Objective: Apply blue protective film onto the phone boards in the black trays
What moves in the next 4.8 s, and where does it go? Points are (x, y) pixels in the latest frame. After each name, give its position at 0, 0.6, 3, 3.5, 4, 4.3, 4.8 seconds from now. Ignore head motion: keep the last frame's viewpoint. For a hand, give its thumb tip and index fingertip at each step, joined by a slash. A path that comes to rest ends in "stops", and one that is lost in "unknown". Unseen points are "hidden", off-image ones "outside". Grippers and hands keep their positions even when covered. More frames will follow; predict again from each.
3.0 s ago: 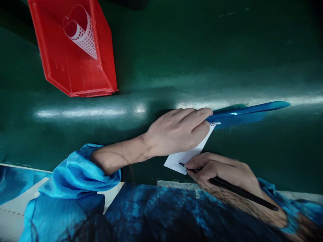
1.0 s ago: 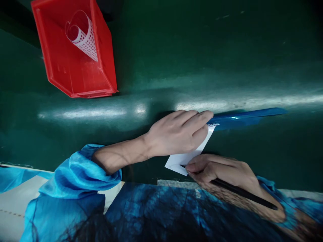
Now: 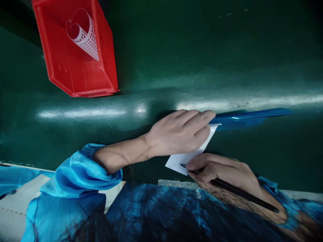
blue film and white backing sheet bunch: (219, 122) (219, 122) (211, 158) (231, 175) (234, 156) (238, 152) (256, 142)
black tweezers: (231, 188) (231, 189) hidden outside outside outside outside
black tray with phone board: hidden hidden hidden (227, 129) (226, 120) stops
left hand: (203, 127)/(196, 129) (204, 127)/(196, 129) (200, 146)/(188, 146) (220, 163)/(217, 167) (212, 151)/(211, 158) (216, 148)/(214, 156) (236, 135)/(240, 145)

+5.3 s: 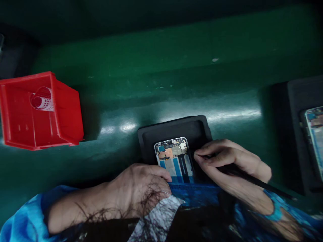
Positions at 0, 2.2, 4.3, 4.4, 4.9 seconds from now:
blue film and white backing sheet bunch: (181, 197) (179, 195) (174, 189) stops
black tweezers: (242, 175) (244, 174) hidden (245, 210) (243, 208)
left hand: (164, 194)/(174, 200) (167, 193)/(170, 194) (169, 184)/(169, 187) stops

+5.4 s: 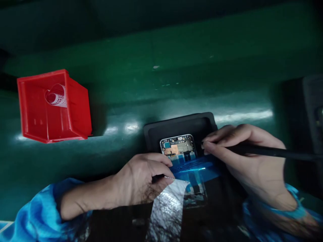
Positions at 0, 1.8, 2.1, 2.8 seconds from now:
blue film and white backing sheet bunch: (181, 182) (145, 154) (158, 194) (156, 185)
black tray with phone board: (183, 166) hidden (169, 88) hidden
left hand: (172, 180)/(175, 183) (142, 152)/(141, 157) (149, 197)/(150, 179) (154, 182)/(151, 174)

